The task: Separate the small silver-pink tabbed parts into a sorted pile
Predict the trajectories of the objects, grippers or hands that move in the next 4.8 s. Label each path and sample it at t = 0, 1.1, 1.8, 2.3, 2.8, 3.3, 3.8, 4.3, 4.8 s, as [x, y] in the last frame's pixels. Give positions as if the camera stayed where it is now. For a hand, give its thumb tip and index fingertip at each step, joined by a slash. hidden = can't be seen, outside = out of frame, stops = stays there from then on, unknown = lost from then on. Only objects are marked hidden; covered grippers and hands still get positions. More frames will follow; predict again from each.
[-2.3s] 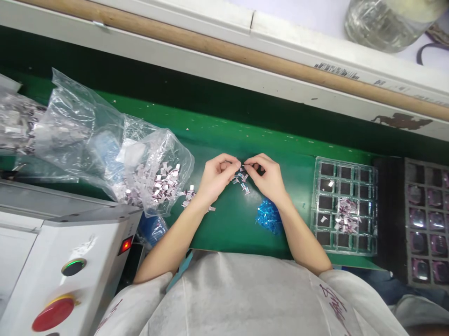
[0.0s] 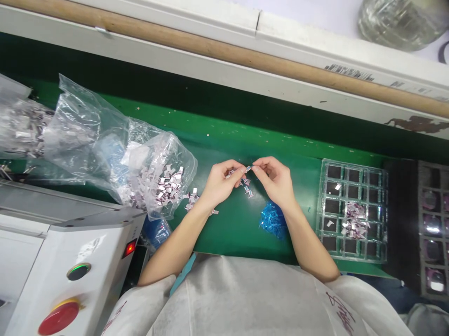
handful of silver-pink tabbed parts: [229, 174] [230, 180] hidden hidden [234, 175] [233, 174] [230, 176] [237, 187] hidden
silver-pink tabbed part: hidden hidden [260, 177] [256, 180] [253, 175] [250, 173] hidden hidden hidden
left hand: [247, 167]/[245, 175] [243, 170]/[239, 172] [253, 170]/[250, 179] [256, 177]/[253, 181] [255, 173]/[248, 176] [252, 171]/[246, 174] [240, 164]/[236, 174] [253, 174]/[248, 183] [253, 174]/[249, 178]
right hand: [251, 168]/[252, 166] [264, 173]/[259, 170] [263, 179]/[259, 179] [258, 179]/[250, 180] [259, 175]/[258, 176] [260, 180]/[260, 186] [249, 184]/[246, 179] [252, 183]/[253, 187] [256, 176]/[256, 180]

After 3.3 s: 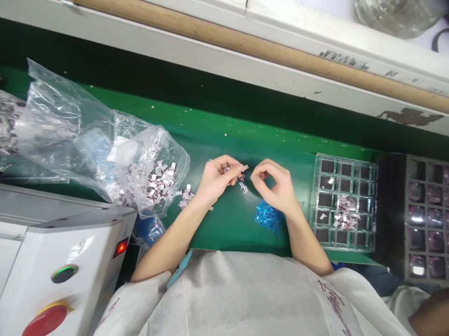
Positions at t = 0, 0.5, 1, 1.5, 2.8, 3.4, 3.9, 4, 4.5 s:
handful of silver-pink tabbed parts: [227, 170] [224, 172] [231, 182] hidden hidden [227, 172] [225, 175] [223, 176] [232, 175]
silver-pink tabbed part: hidden hidden hidden hidden [238, 184] [245, 170] hidden hidden hidden
silver-pink tabbed part: hidden hidden hidden hidden hidden [247, 190] [247, 190] [247, 190] [249, 175]
left hand: [247, 166]/[240, 170] [234, 159]/[230, 170] [248, 169]/[243, 178] [248, 169]/[244, 173] [243, 161]/[232, 171] [248, 165]/[241, 173] [233, 165]/[227, 172] [233, 162]/[226, 172] [255, 173]/[250, 178]
right hand: [254, 175]/[255, 181] [244, 180]/[241, 174] [246, 178]/[248, 182] [250, 171]/[251, 175] [243, 186]/[237, 189] [248, 172]/[247, 173] [249, 189]/[244, 181] [247, 191]/[241, 185] [248, 174]/[254, 172]

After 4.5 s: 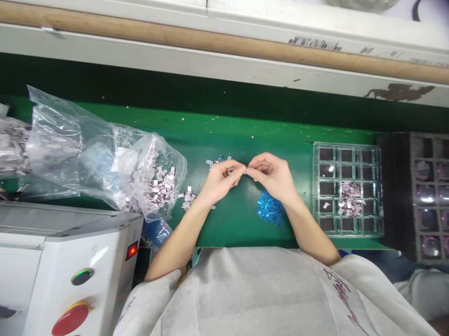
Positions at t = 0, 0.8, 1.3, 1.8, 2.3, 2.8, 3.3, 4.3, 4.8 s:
handful of silver-pink tabbed parts: [228, 173] [218, 174] [217, 173] [220, 173] [224, 172] [228, 171] [226, 172] [216, 175] [225, 171]
silver-pink tabbed part: hidden hidden [238, 173] [235, 176] [237, 174] [245, 162] [244, 165] hidden hidden
silver-pink tabbed part: hidden hidden hidden hidden hidden hidden hidden [232, 179] [241, 171]
left hand: [250, 168]/[247, 174] [228, 154]/[221, 174] [229, 155]/[227, 167] [233, 156]/[229, 163] [234, 158]/[231, 164] [248, 168]/[244, 169] [243, 166]/[241, 170] [229, 157]/[220, 168] [245, 167]/[239, 175]
right hand: [243, 170]/[250, 168] [242, 170]/[235, 164] [240, 175]/[232, 167] [235, 180]/[233, 176] [239, 178]/[238, 178] [245, 162]/[248, 164] [249, 163]/[247, 160] [234, 180]/[233, 182] [243, 173]/[240, 166]

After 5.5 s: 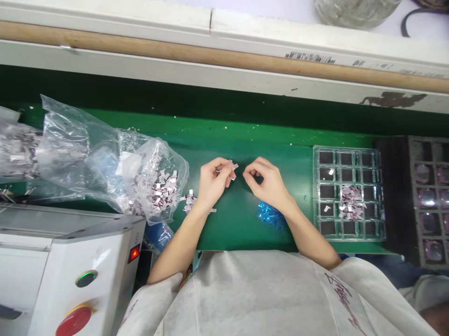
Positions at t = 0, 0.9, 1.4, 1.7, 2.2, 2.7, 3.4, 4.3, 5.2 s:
silver-pink tabbed part: hidden [230, 176] [241, 166] [242, 167] [230, 165] hidden hidden hidden hidden
silver-pink tabbed part: hidden hidden hidden hidden hidden [228, 170] [236, 164] hidden hidden
silver-pink tabbed part: hidden hidden hidden hidden hidden hidden hidden [229, 170] [236, 165]
left hand: [234, 164]/[234, 170] [231, 158]/[225, 171] [242, 167]/[240, 171] [242, 166]/[239, 174] [228, 161]/[228, 167] [224, 154]/[221, 168] [236, 164]/[233, 173] [214, 154]/[217, 169] [236, 163]/[233, 169]
right hand: [246, 173]/[245, 177] [232, 178]/[232, 179] [244, 168]/[242, 169] [244, 167]/[243, 170] [249, 166]/[246, 167] [235, 172]/[231, 175] [241, 169]/[240, 171] [235, 172]/[231, 171] [240, 164]/[240, 163]

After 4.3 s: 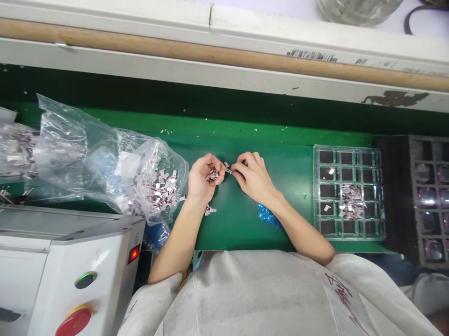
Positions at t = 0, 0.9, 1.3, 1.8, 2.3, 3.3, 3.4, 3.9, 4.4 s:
silver-pink tabbed part: [229, 170] [236, 164] [232, 163] hidden hidden hidden hidden hidden hidden
left hand: [214, 154]/[217, 169] [236, 163]/[233, 169] [231, 162]/[229, 167] [216, 151]/[215, 169] [237, 163]/[236, 169] [214, 149]/[215, 168] [215, 148]/[215, 169] [229, 157]/[223, 170] [230, 158]/[227, 168]
right hand: [235, 171]/[231, 171] [240, 164]/[240, 162] [241, 167]/[242, 173] [232, 173]/[226, 172] [235, 167]/[240, 163] [234, 171]/[231, 173] stops

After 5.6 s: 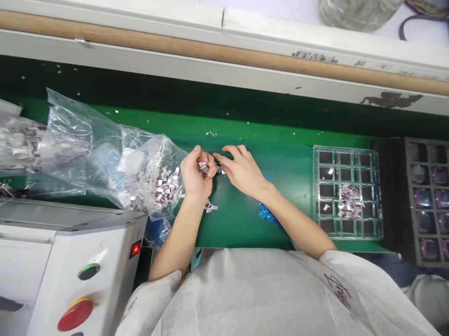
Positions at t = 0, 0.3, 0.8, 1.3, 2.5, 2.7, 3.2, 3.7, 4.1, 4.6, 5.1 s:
handful of silver-pink tabbed parts: [203, 167] [200, 166] [214, 167] [217, 167] [223, 167] [224, 167] [223, 167] [221, 165] [220, 166] [216, 174] [209, 171]
silver-pink tabbed part: [219, 167] [228, 172] [233, 160] [233, 160] hidden hidden hidden hidden hidden hidden hidden
silver-pink tabbed part: hidden hidden [232, 176] [232, 176] [241, 163] [240, 163] [239, 162] [239, 162] [236, 161] [226, 168] hidden
left hand: [201, 143]/[203, 162] [200, 142]/[201, 161] [235, 159]/[235, 165] [232, 159]/[233, 165] [241, 163]/[237, 168] [241, 164]/[238, 166] [242, 163]/[236, 167] [240, 161]/[235, 165] [240, 162]/[235, 166] [225, 164]/[219, 169] [218, 149]/[212, 166]
right hand: [224, 166]/[216, 161] [231, 170]/[228, 173] [237, 164]/[233, 160] [242, 164]/[241, 169] [243, 165]/[239, 161] [243, 164]/[239, 158] [243, 165]/[241, 165] [247, 162]/[245, 166] [243, 166]/[242, 171] [243, 169]/[246, 176] [232, 169]/[226, 164]

